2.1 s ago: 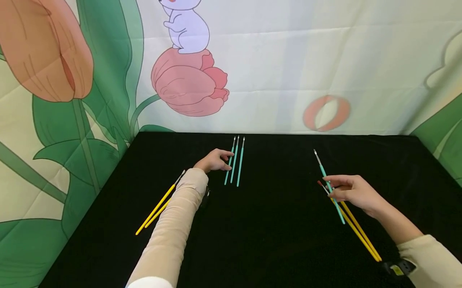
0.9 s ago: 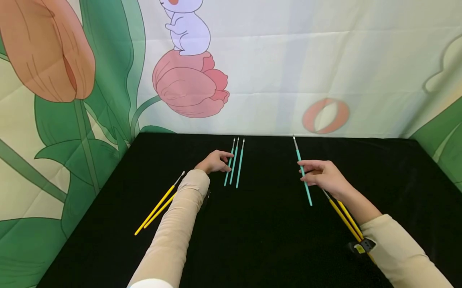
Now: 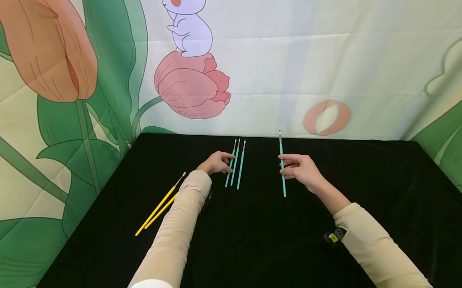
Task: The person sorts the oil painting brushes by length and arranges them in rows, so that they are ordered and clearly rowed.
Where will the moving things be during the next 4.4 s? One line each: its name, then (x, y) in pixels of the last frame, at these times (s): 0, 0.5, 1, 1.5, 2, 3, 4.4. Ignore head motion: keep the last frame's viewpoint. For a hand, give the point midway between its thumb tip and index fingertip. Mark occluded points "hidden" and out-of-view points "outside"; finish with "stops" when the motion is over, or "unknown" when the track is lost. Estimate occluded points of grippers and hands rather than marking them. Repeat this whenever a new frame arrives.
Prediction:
thin teal paintbrush: (282, 164) (273, 162) (266, 162) (262, 163) (257, 163) (248, 164) (245, 166)
right hand: (276, 162) (268, 160) (262, 160) (257, 160) (253, 159) (244, 161) (251, 162)

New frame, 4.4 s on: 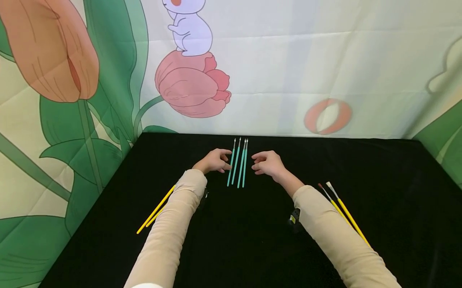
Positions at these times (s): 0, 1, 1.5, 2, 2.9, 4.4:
left hand: (232, 158) (232, 160) (232, 163) (230, 170) (221, 186) (186, 194)
right hand: (251, 161) (263, 163) (267, 167) (273, 173) (294, 191) (329, 205)

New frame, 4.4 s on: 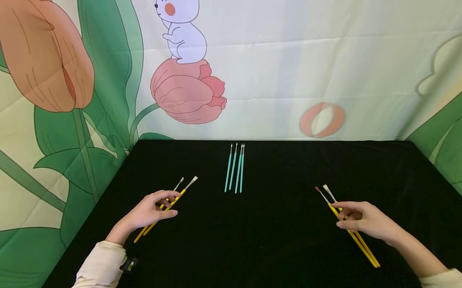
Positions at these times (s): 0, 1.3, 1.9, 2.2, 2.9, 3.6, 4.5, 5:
yellow paintbrush with white bristles: (159, 210) (162, 210) (164, 207) (173, 207) (186, 209) (198, 216) (215, 225) (221, 227)
yellow paintbrush with white bristles: (351, 225) (352, 224) (356, 221) (356, 220) (352, 221) (350, 222) (344, 220) (340, 219)
left hand: (183, 200) (168, 204) (171, 203) (179, 203) (192, 206) (204, 213) (220, 220) (227, 222)
right hand: (326, 208) (338, 212) (340, 211) (338, 212) (336, 212) (335, 212) (329, 210) (326, 209)

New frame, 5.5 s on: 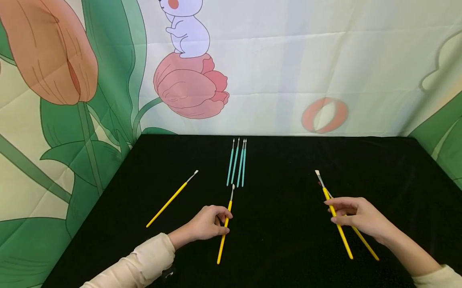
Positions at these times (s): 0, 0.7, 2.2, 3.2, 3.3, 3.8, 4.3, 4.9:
yellow paintbrush with white bristles: (334, 214) (317, 218) (289, 226) (271, 232) (269, 231) (260, 230) (252, 230) (244, 229)
right hand: (320, 205) (305, 209) (281, 214) (264, 218) (262, 218) (254, 216) (246, 217) (239, 217)

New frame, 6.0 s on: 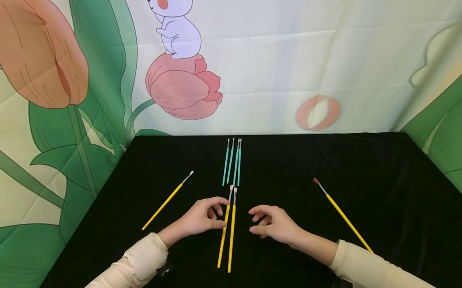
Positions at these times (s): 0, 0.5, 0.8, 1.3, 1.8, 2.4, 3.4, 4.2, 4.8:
left hand: (228, 209) (223, 204) (221, 205) (211, 205) (200, 204) (189, 199) (178, 194) (177, 196) (180, 196)
right hand: (249, 214) (265, 208) (273, 204) (290, 202) (307, 200) (319, 201) (321, 203) (327, 200) (328, 197)

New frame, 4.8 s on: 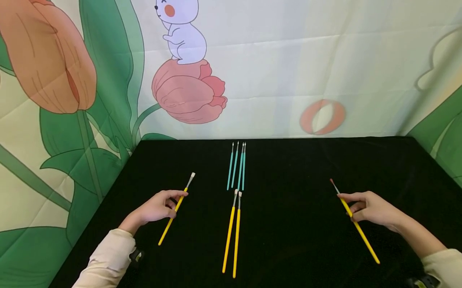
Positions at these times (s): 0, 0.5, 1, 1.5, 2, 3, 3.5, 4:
yellow paintbrush with white bristles: (177, 208) (183, 209) (189, 212) (192, 215) (198, 219) (214, 226) (216, 230) (218, 231)
yellow paintbrush with red bristles: (354, 220) (354, 219) (353, 218) (352, 217) (353, 217) (351, 216) (347, 216) (340, 218)
left hand: (186, 200) (191, 202) (196, 205) (200, 207) (206, 210) (219, 216) (222, 219) (223, 219)
right hand: (335, 201) (334, 200) (335, 199) (334, 198) (335, 198) (334, 196) (331, 197) (325, 198)

